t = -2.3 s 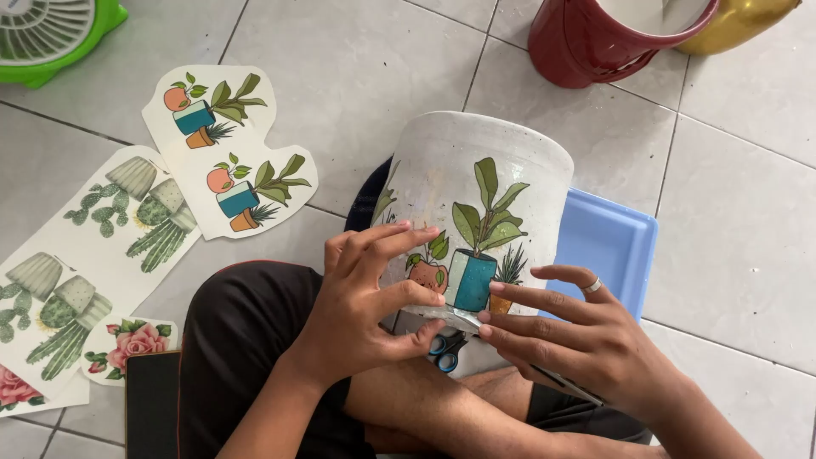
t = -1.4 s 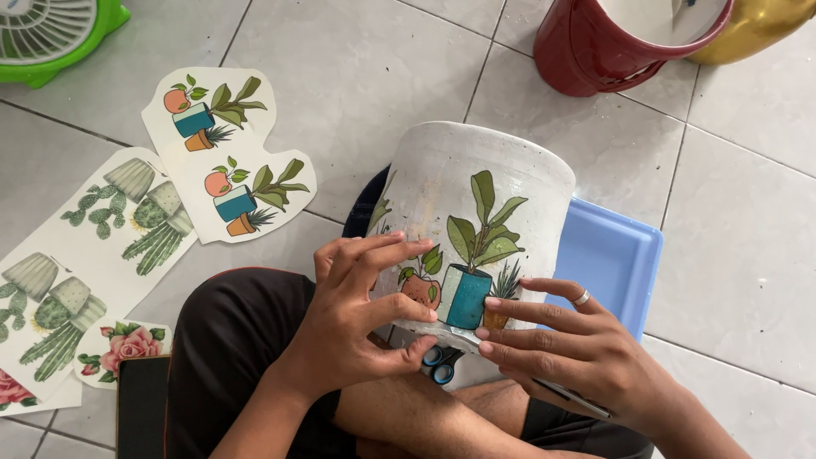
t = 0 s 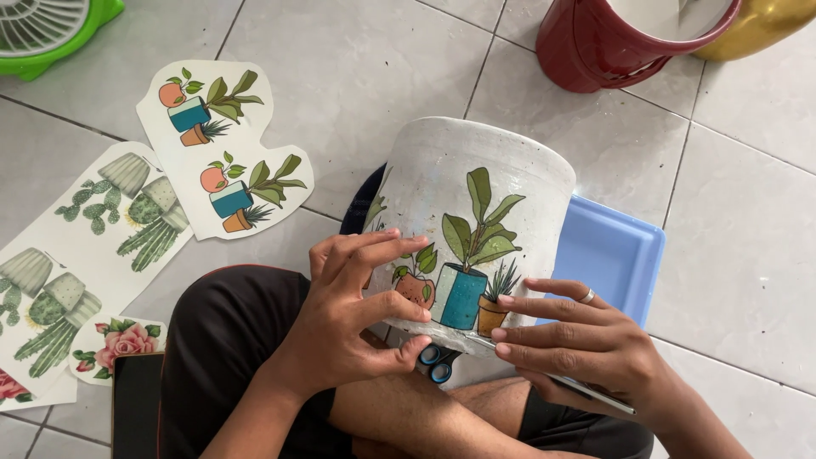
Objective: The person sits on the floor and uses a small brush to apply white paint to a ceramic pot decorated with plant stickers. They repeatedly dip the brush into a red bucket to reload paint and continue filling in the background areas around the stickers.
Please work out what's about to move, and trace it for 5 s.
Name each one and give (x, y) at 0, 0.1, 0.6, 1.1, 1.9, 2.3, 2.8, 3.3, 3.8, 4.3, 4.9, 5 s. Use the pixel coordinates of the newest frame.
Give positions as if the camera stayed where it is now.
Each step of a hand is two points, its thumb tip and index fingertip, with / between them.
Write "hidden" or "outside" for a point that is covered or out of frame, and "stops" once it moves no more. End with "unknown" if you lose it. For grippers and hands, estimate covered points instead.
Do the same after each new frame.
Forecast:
white ceramic pot with plant decals: (469, 229) (468, 230) (471, 230) (472, 229) (470, 235) (456, 251) (455, 256) (457, 257) (453, 260) (450, 263) stops
slim silver craft knife: (561, 379) (563, 377) (571, 371) (577, 359) (581, 355) (580, 425) (509, 422) (504, 432) (469, 436) (461, 442) (486, 435) (490, 439)
left hand: (429, 334)/(423, 324) (429, 332)/(424, 324) (430, 335)/(426, 324) (430, 336)/(425, 324) (427, 339)/(422, 327) (420, 349)/(415, 343) (426, 351)/(421, 343) (426, 353)/(421, 345) (424, 355)/(418, 343) (422, 356)/(417, 345) stops
right hand: (520, 367)/(499, 358) (529, 369)/(500, 354) (531, 365)/(509, 356) (549, 365)/(518, 353) (550, 360)/(528, 343) (569, 403)/(561, 365) (498, 396)/(505, 369) (489, 402)/(497, 379) (462, 408)/(473, 390) (458, 412)/(466, 399) (474, 407)/(483, 391) (475, 409)/(484, 392)

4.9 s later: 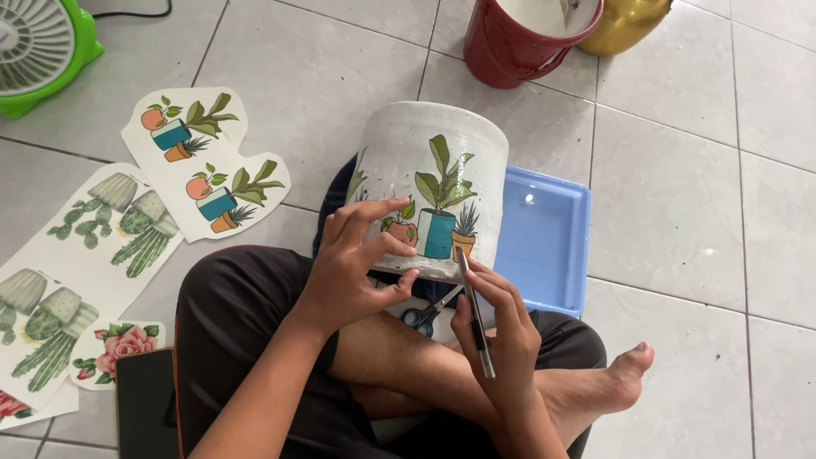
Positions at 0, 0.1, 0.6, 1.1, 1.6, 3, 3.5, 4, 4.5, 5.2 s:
slim silver craft knife: (476, 312) (479, 313) (476, 314) (473, 320) (471, 325) (523, 324) (524, 295) (517, 287) stops
left hand: (414, 268)/(410, 256) (415, 271)/(410, 259) (416, 271)/(411, 259) (415, 270)/(411, 258) (414, 270)/(409, 258) (400, 268)/(398, 257) (404, 269)/(402, 259) (405, 266)/(397, 261) (408, 267)/(391, 263) (406, 266)/(388, 265)
right hand: (463, 298)/(468, 277) (464, 298)/(469, 277) (462, 300)/(464, 281) (463, 304)/(462, 291) (462, 307)/(461, 294) (494, 305)/(490, 292) (510, 282)/(507, 284) (499, 270)/(499, 284) stops

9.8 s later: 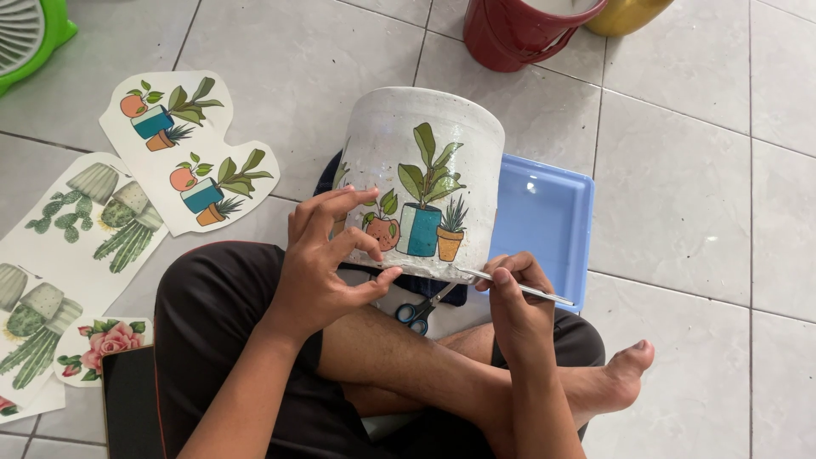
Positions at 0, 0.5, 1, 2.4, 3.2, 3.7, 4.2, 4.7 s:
slim silver craft knife: (514, 286) (516, 281) (524, 279) (572, 277) (577, 278) (572, 278) (568, 276) (565, 274)
left hand: (398, 267)/(374, 260) (399, 265)/(375, 261) (397, 264)/(376, 260) (424, 286)/(438, 284) (369, 275)/(370, 262) (351, 282)/(348, 268) (357, 300)/(362, 292) (365, 307)/(367, 299)
right hand: (498, 270)/(500, 284) (500, 265)/(501, 281) (509, 263)/(510, 277) (582, 269)/(571, 268) (587, 266)/(573, 262) (581, 265)/(565, 262) stops

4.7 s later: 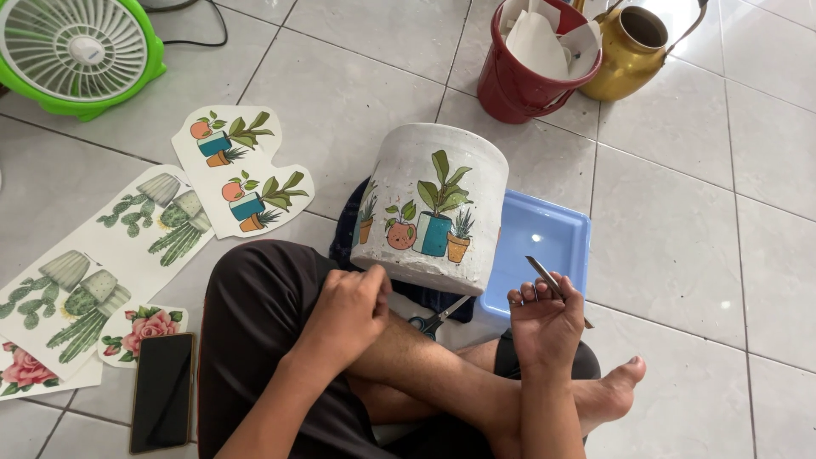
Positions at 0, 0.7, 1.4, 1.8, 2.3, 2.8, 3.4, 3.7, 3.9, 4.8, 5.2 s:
white ceramic pot with plant decals: (431, 208) (431, 208) (431, 208) (431, 208) (431, 208) (431, 208) (451, 213) stops
slim silver craft knife: (558, 291) (570, 281) (533, 263) (530, 265) (551, 269) (553, 267) (562, 300) (568, 302) (549, 302) (519, 306) (517, 304)
left hand: (382, 306)/(385, 298) (541, 240)/(533, 219) (544, 36)/(543, 13) (542, 42)/(541, 21) (583, 10)/(594, 2) (414, 278)/(416, 166) (451, 283)/(463, 256) (442, 268)/(461, 269) (450, 269)/(456, 272) (455, 275)/(444, 259) (455, 276)/(445, 258)
right hand: (567, 281)/(554, 278) (575, 268)/(566, 267) (538, 251)/(523, 251) (533, 253)/(517, 250) (560, 259)/(544, 253) (562, 254)/(541, 246) (568, 288)/(554, 274) (570, 288)/(561, 282) (545, 289)/(531, 286) (511, 292)/(506, 294) (510, 291)/(501, 294)

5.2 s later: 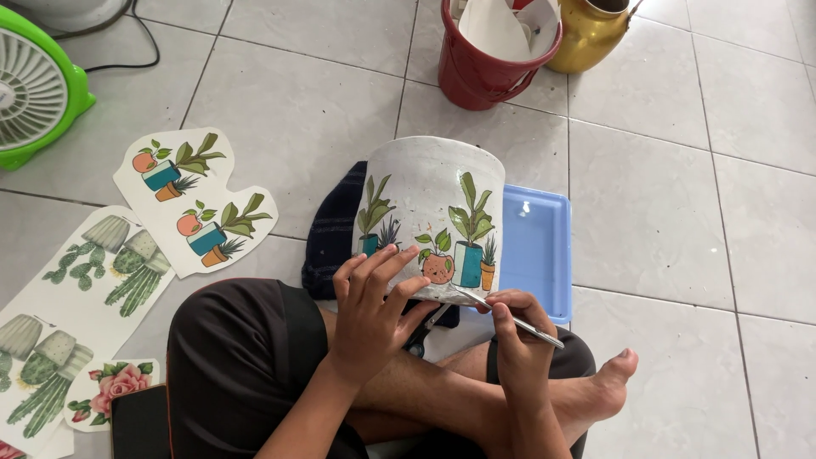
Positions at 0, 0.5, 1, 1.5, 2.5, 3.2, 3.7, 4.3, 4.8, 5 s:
slim silver craft knife: (507, 316) (522, 317) (531, 299) (508, 273) (505, 270) (508, 264) (511, 263) (511, 262) (490, 330) (481, 333)
left hand: (438, 296)/(425, 281) (435, 292)/(444, 290) (441, 298)/(433, 295) (434, 294)/(422, 292) (434, 294)/(429, 289) stops
right hand: (498, 304)/(490, 307) (510, 303)/(501, 306) (521, 287)/(514, 297) (488, 273)/(491, 276) (487, 272)/(492, 273) (490, 268)/(499, 267) (492, 266)/(503, 267) (495, 262)/(505, 267) (468, 310)/(481, 316) (463, 315)/(475, 318)

